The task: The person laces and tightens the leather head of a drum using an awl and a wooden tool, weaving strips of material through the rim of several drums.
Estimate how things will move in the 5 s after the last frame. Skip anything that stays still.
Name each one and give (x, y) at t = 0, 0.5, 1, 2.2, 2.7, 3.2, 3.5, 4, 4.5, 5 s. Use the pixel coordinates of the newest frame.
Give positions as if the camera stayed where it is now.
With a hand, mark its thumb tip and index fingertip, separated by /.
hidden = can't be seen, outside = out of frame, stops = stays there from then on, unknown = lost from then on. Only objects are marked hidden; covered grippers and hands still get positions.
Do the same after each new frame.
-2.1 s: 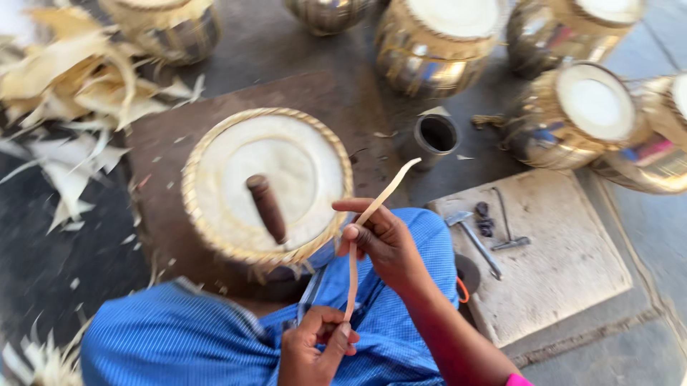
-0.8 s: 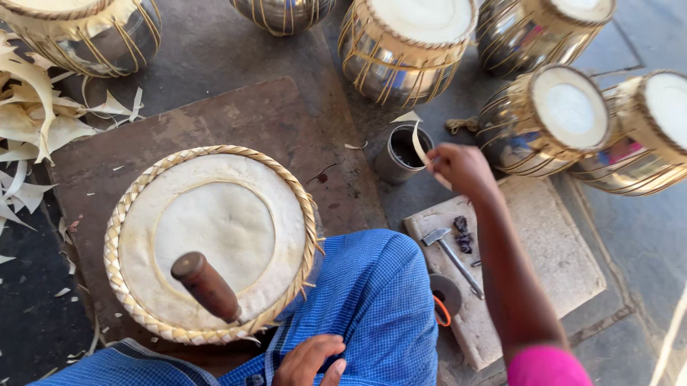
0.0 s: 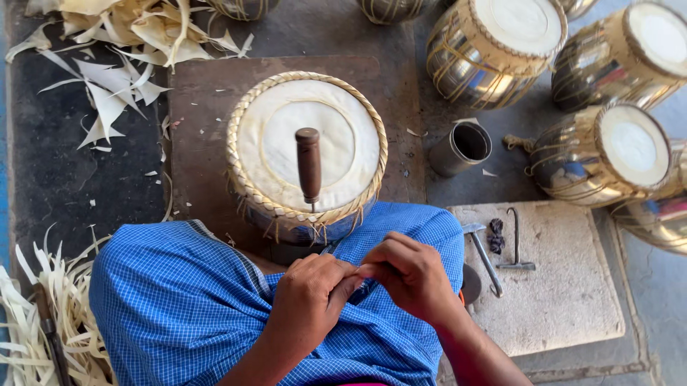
wooden-handled awl: (309, 167) (309, 167) (309, 167) (309, 167) (318, 176) (307, 173) (325, 227) (347, 293) stops
narrow rawhide strip: (356, 272) (356, 247) (286, 246) (252, 296) (250, 301) (297, 269) (328, 249) (324, 248) (329, 192) (341, 203)
left hand: (361, 282)/(353, 277) (306, 312)/(293, 263) (276, 251)/(276, 249) (319, 243)/(318, 237) (316, 246)/(307, 245) (317, 236)/(310, 212) (315, 234)/(303, 212) (313, 238)/(300, 200) (310, 230)/(298, 198) (297, 226)/(277, 217)
right hand: (367, 271)/(371, 264) (375, 255)/(380, 253) (380, 241)/(385, 232) (364, 256)/(350, 244) (329, 124)/(316, 134) (314, 120)/(313, 99) (386, 149)/(391, 150) (341, 247)/(333, 230) (361, 172)/(362, 180) (312, 219)/(315, 203)

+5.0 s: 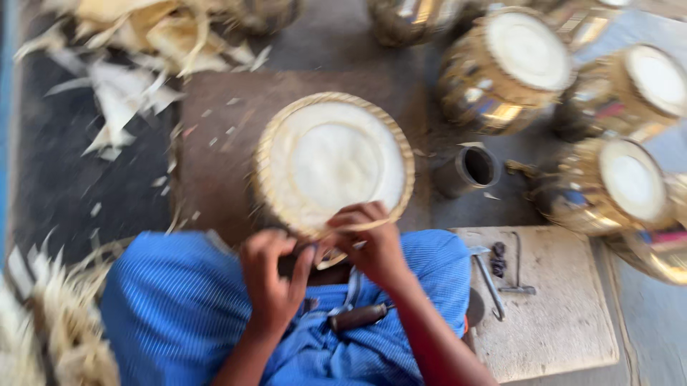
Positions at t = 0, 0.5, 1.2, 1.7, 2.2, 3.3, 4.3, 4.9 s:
wooden-handled awl: (360, 317) (360, 317) (360, 317) (360, 317) (371, 311) hidden (328, 184) (349, 178)
narrow rawhide strip: (360, 226) (370, 214) (360, 205) (346, 187) (344, 183) (349, 133) stops
left hand: (316, 247)/(295, 237) (314, 253)/(313, 253) (321, 257)/(324, 261) (310, 249)/(326, 247) (311, 257)/(320, 252) (312, 224)/(309, 213) (317, 225)/(317, 207) (1, 314)/outside
right hand: (330, 241)/(334, 225) (350, 218)/(346, 221) (345, 226)/(345, 225) (380, 228)/(376, 224) (377, 328)/(373, 303) unknown

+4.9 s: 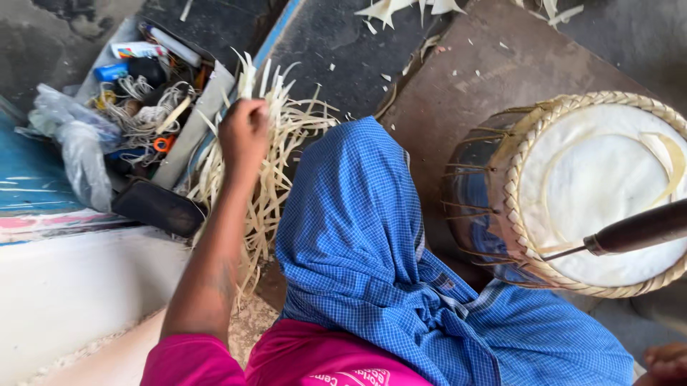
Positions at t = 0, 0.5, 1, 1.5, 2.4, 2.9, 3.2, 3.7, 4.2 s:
rawhide strip with a wide end: (258, 91) (219, 94) (529, 250) outside outside (551, 348) (521, 366) (486, 312) (430, 287)
left hand: (276, 104)/(275, 99) (216, 72)/(213, 67) (450, 354)/(462, 355) (478, 327)/(494, 324) (515, 334)/(528, 328) (596, 325)/(584, 327) (538, 313)/(546, 301) (578, 350)/(615, 352) outside
right hand: (684, 338)/(656, 336) (674, 340)/(636, 343) (569, 288)/(520, 233) outside outside outside/(584, 360) (561, 313)/(571, 309) (591, 320)/(599, 319) (530, 373)/(529, 356)

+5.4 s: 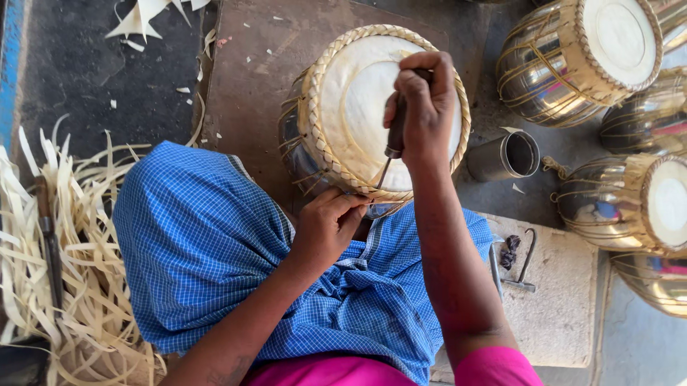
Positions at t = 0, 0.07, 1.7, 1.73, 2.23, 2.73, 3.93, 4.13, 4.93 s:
wooden-handled awl: (399, 127) (401, 127) hidden hidden (389, 266) stops
rawhide strip with a wide end: hidden hidden (400, 136) (398, 137) (407, 132) (375, 206) (460, 142) (456, 90) (445, 112)
left hand: (364, 206)/(365, 198) (364, 206)/(364, 200) (381, 195)/(392, 190) (383, 193)/(390, 187) (363, 206)/(346, 196) (363, 231)/(364, 223) (364, 201)/(365, 213) (366, 196)/(368, 202) (374, 216)/(379, 213)
right hand: (405, 72)/(407, 65) (408, 75)/(408, 69) (511, 127)/(513, 128) (506, 154)/(506, 152) (398, 189)/(409, 179) (435, 179)/(421, 161) (388, 178)/(390, 176) (399, 164)/(401, 160) (398, 236)/(393, 243)

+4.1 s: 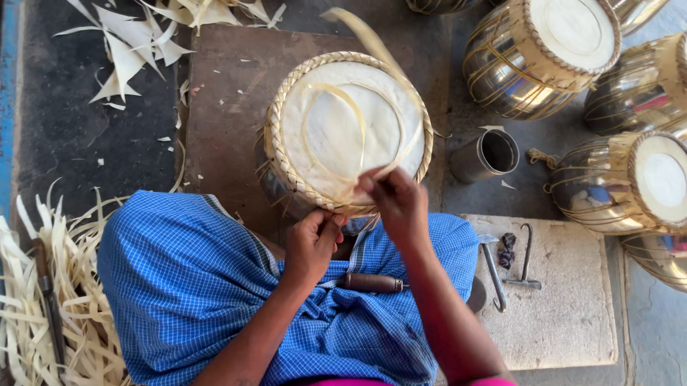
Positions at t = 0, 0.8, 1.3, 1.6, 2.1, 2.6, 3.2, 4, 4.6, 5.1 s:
wooden-handled awl: (374, 283) (374, 283) (392, 245) (431, 196) (487, 199) (438, 205) (453, 269) (377, 283) (371, 276) (378, 290)
narrow rawhide strip: (357, 113) (357, 113) (357, 113) (357, 113) (357, 113) (357, 113) (357, 113) (357, 113) (357, 113) (405, 152)
rawhide strip with a wide end: (410, 102) (404, 124) (400, 108) stops
left hand: (341, 215)/(345, 221) (349, 235)/(357, 231) (340, 236)/(332, 205) (374, 230)/(358, 211) (371, 238)/(360, 222) (367, 238)/(360, 223) (362, 232)/(357, 226) (363, 226)/(359, 219) (362, 195)/(348, 195) (376, 176)/(370, 168)
right hand: (367, 180)/(368, 176) (378, 251)/(376, 259) (397, 253)/(386, 233) (451, 201)/(447, 152) (572, 195)/(547, 165) (507, 253)/(479, 209) (467, 299)/(436, 258) (379, 299)/(383, 263) (369, 288)/(368, 253) (380, 266)/(375, 241)

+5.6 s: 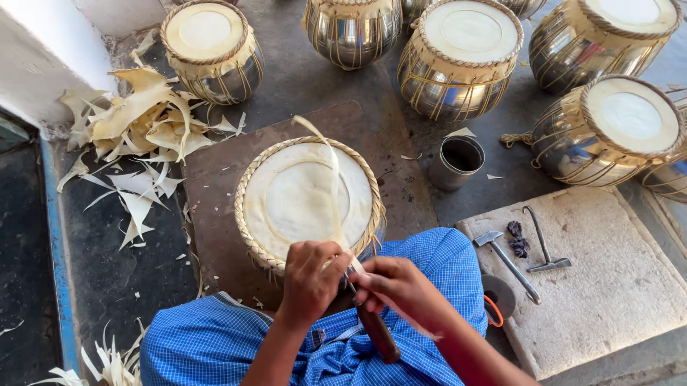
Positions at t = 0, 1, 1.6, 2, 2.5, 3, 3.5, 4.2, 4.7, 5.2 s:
wooden-handled awl: (375, 327) (375, 327) (363, 307) (384, 299) (430, 358) (430, 358) (430, 358) (449, 350) (463, 208) (399, 216)
narrow rawhide strip: (351, 257) (343, 259) (320, 214) (333, 226) (331, 234) (400, 277) (395, 293) (394, 315) stops
left hand: (347, 265)/(349, 257) (365, 283)/(356, 291) (332, 251)/(321, 256) (343, 257)/(332, 257) (337, 262)/(332, 261) (337, 266)/(332, 262) (342, 279)/(331, 266) (338, 285)/(323, 253) (354, 281)/(345, 262) (357, 281)/(351, 269)
right hand: (368, 276)/(360, 282) (377, 281)/(380, 292) (358, 314)/(353, 290) (396, 302)/(389, 289) (397, 321)/(391, 294) (494, 270)/(480, 278) (375, 276)/(376, 290) (472, 373)/(443, 342) (493, 221)/(505, 160) (436, 222)/(433, 180)

